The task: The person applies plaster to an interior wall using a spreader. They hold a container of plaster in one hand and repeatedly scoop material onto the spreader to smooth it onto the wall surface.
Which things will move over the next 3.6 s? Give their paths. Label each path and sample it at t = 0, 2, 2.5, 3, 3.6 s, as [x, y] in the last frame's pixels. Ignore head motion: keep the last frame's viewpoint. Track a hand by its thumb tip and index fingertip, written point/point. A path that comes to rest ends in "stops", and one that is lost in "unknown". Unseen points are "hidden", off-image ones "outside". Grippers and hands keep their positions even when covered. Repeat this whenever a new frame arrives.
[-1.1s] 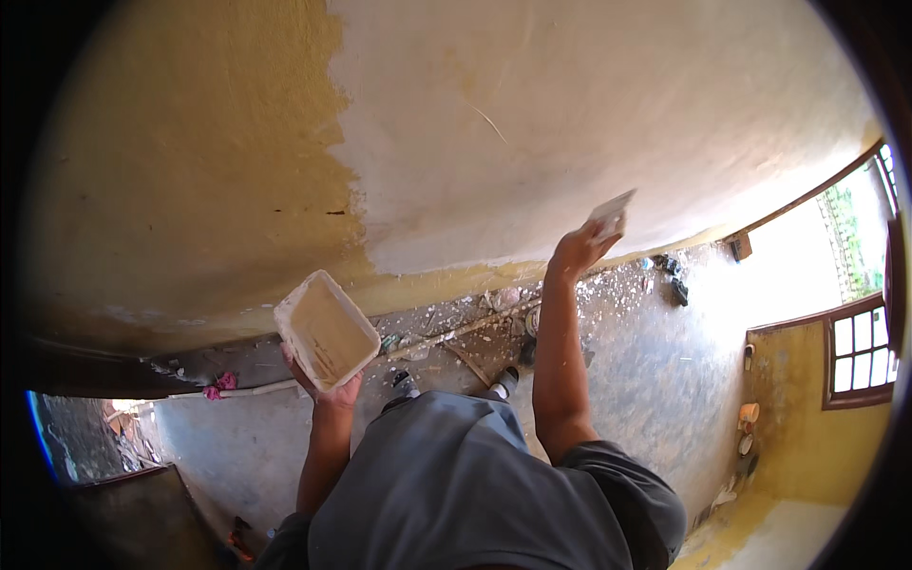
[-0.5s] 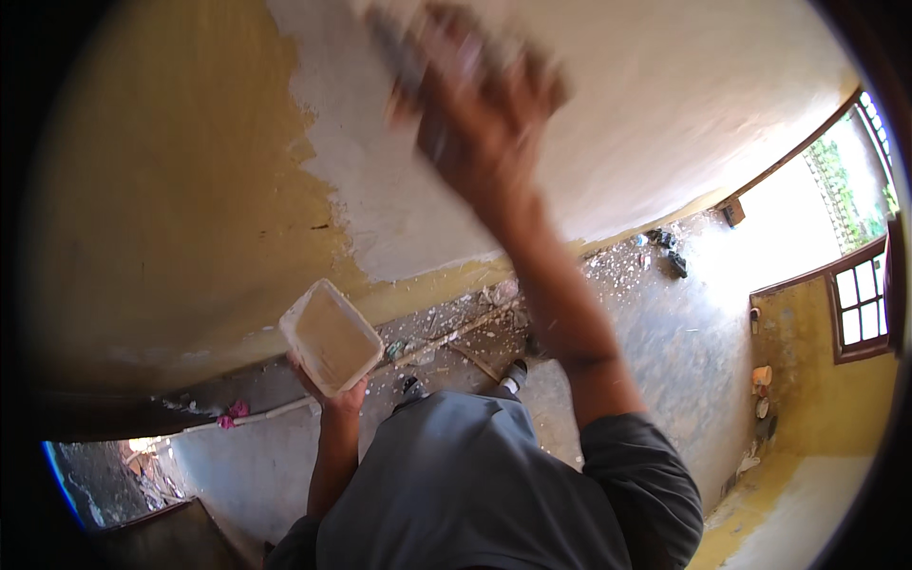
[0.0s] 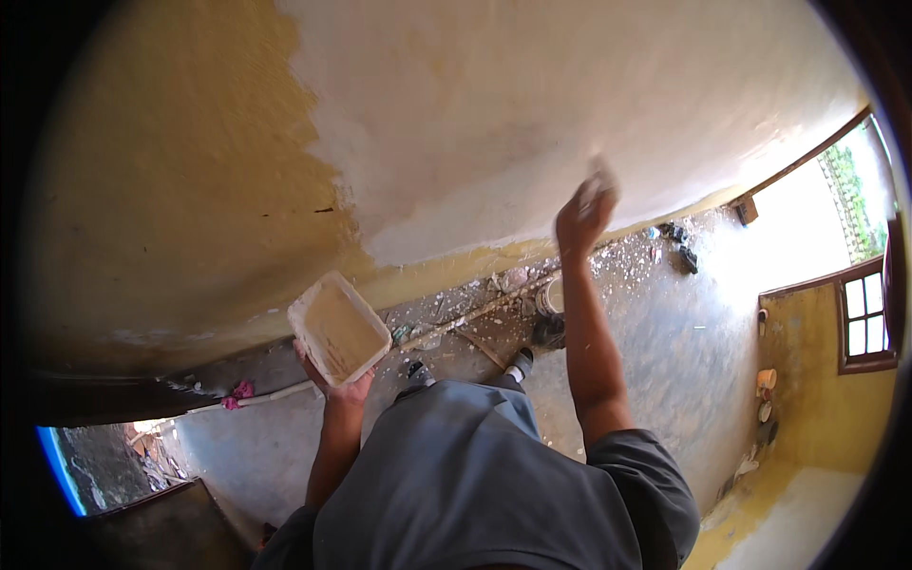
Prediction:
rectangular plastic plaster tub: [339, 329] [360, 309] [368, 311] [479, 296] [538, 292]
flat plaster spreader: [597, 182] hidden [520, 276] [629, 380] [616, 224]
left hand: [298, 343]/[327, 307] [307, 320]/[340, 287] [323, 322]/[352, 291] [434, 306]/[459, 274] [498, 313]/[521, 270]

